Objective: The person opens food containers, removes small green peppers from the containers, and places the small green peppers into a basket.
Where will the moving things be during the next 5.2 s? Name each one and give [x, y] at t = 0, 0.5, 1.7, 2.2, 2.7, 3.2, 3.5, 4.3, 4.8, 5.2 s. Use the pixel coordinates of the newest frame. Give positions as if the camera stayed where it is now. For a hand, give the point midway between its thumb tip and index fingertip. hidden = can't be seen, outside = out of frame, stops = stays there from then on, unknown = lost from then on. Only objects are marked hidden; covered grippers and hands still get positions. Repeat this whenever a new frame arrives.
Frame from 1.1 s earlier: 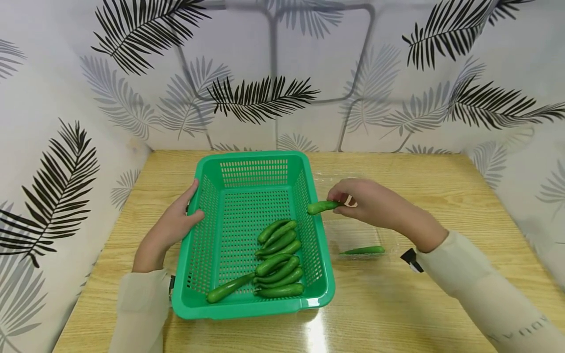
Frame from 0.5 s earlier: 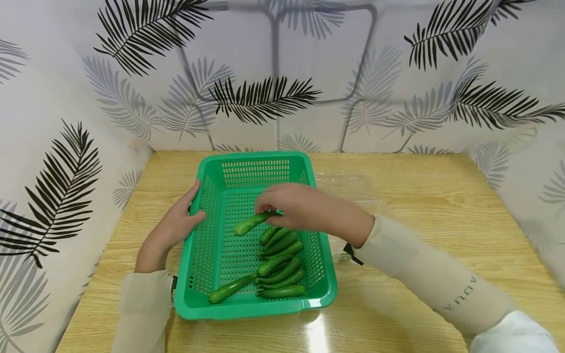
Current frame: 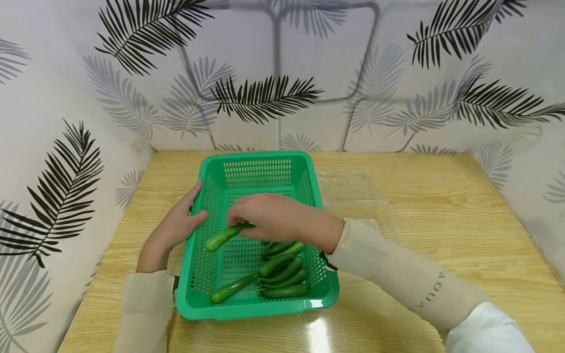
small green pepper: [224, 235] [221, 247] [229, 275] [234, 273] stops
right hand: [242, 230] [238, 241] [243, 264] [235, 256] [255, 229] [307, 207] [330, 202] [356, 224] [361, 243] [360, 243]

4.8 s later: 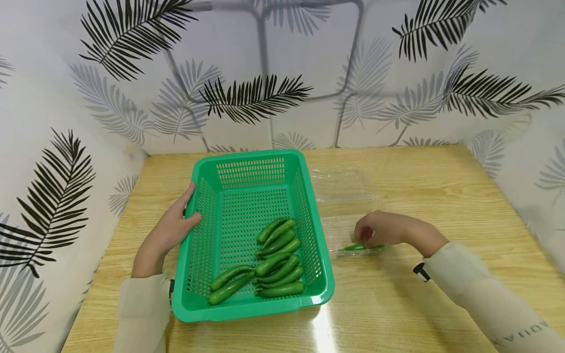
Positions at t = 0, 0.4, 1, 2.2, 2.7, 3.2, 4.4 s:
small green pepper: [362, 247] [360, 246] [359, 216] [292, 208] [251, 221] [228, 235] [226, 261]
right hand: [356, 239] [354, 239] [357, 216] [297, 209] [259, 219] [239, 232] [236, 254]

